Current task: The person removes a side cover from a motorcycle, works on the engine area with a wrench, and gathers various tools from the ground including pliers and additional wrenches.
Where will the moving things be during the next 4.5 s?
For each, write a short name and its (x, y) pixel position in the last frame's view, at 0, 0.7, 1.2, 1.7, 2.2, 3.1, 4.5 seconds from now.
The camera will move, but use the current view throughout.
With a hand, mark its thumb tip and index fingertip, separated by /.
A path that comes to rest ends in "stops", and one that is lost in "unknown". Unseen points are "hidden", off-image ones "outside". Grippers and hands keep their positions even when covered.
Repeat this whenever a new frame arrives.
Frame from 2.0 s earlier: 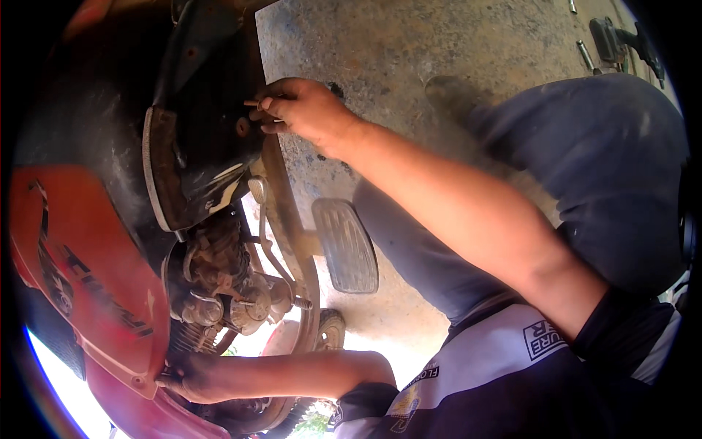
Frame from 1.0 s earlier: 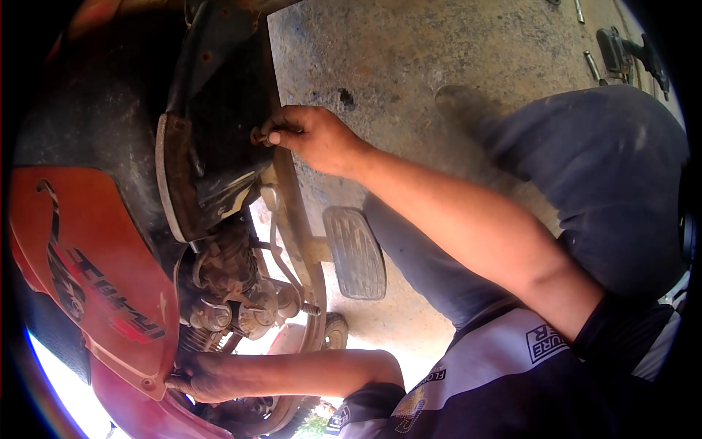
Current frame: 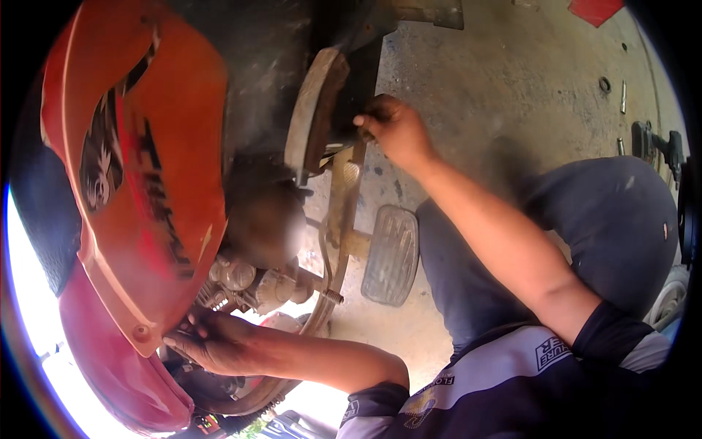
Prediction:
orange and black side cover: (197, 104) (222, 104) stops
left hand: (166, 337)/(165, 324) (339, 257)/(335, 246) (326, 176)/(324, 171) (344, 171)/(345, 150) (333, 178)/(328, 153) (323, 150)/(338, 126) (334, 148)/(329, 135)
right hand: (357, 121)/(365, 116) (366, 131)/(373, 111) (363, 132)/(371, 113) (361, 135)/(368, 114) (367, 133)/(371, 112) (368, 144)/(367, 120) (365, 137)/(364, 119)

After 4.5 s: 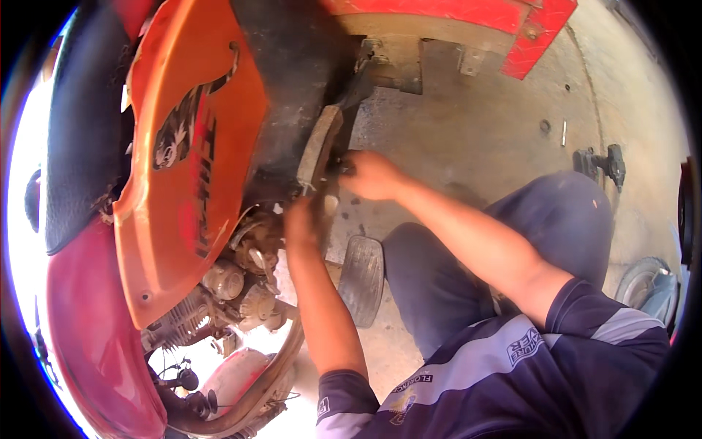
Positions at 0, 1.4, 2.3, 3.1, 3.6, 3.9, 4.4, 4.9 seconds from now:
left hand: (313, 189)/(309, 180) (464, 196)/(462, 186) (311, 211)/(310, 200) (425, 141)/(416, 133) (428, 161)/(426, 157) (403, 212)/(403, 209) (301, 222)/(301, 210) (297, 203)/(301, 183)
right hand: (341, 179)/(339, 166) (355, 183)/(345, 167) (344, 179)/(339, 175) (339, 195)/(344, 184) (347, 183)/(346, 170) (343, 183)/(337, 174) (340, 177)/(339, 173) (342, 176)/(339, 169)

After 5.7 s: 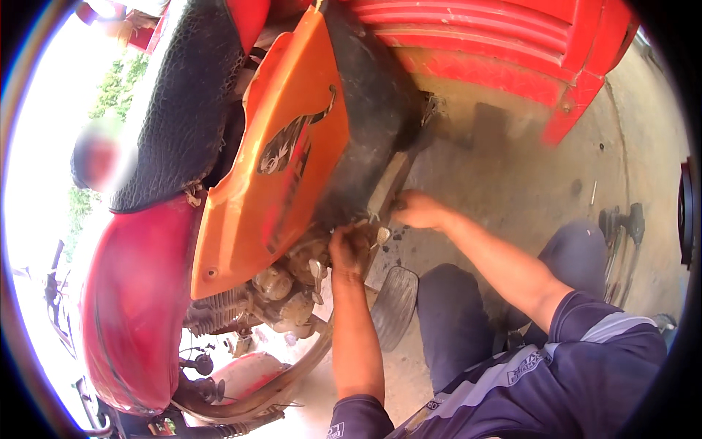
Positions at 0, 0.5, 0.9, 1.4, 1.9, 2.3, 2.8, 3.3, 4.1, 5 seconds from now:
left hand: (347, 226)/(356, 219) (341, 221)/(350, 206) (347, 209)/(356, 196) (349, 207)/(363, 192) (347, 206)/(360, 191) (355, 209)/(361, 193) (347, 202)/(360, 188) (357, 214)/(361, 199) (344, 211)/(363, 197) (368, 218)/(367, 204)
right hand: (393, 217)/(392, 206) (391, 216)/(392, 207) (395, 215)/(395, 207) (393, 216)/(393, 206) (396, 216)/(393, 203) (390, 215)/(393, 206) (394, 203)/(398, 197) (393, 205)/(402, 202) (394, 203)/(401, 201) (380, 250)/(386, 229)

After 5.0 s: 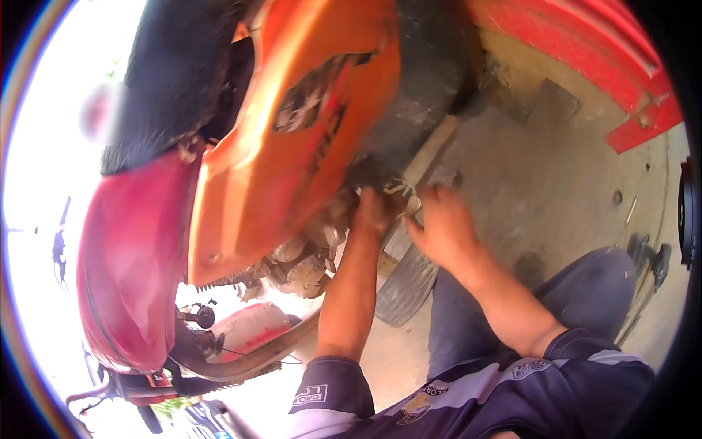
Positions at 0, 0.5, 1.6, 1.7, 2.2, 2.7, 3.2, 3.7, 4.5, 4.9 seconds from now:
orange and black side cover: (356, 110) (369, 120) (372, 104) (367, 101) (338, 103) (328, 106) (321, 97) (320, 98) (317, 106) (319, 105)
left hand: (404, 178)/(404, 161) (391, 158)/(404, 149) (390, 150)/(406, 140) (393, 151)/(403, 145) (406, 138)/(410, 132) (397, 144)/(402, 137) stops
right hand: (411, 220)/(423, 198) (334, 257)/(320, 239) (449, 164)/(449, 166) (449, 164)/(449, 167) (442, 166)/(442, 168) (440, 173)/(446, 172) (439, 166)/(436, 175) (435, 165)/(441, 171) stops

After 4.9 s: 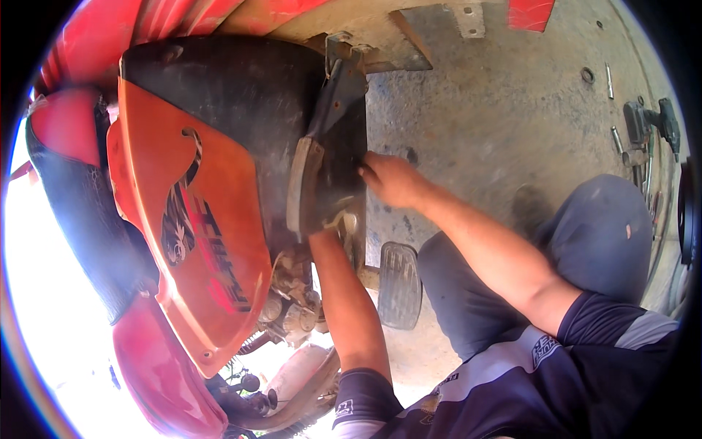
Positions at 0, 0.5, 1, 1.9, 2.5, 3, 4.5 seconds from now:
orange and black side cover: (235, 178) (234, 180) (230, 175) (203, 184) (211, 178) (213, 179) (223, 176)
left hand: (321, 169)/(324, 157) (318, 175)/(321, 163) (319, 179)/(321, 167) (337, 195)/(319, 174) (336, 197)/(320, 171) (333, 195)/(320, 171) (310, 175)/(314, 156)
right hand: (362, 171)/(371, 167) (360, 171)/(369, 169) (358, 173)/(368, 171) (353, 172)/(357, 170) (356, 173)/(363, 169) (357, 178)/(362, 172) (350, 173)/(354, 169)

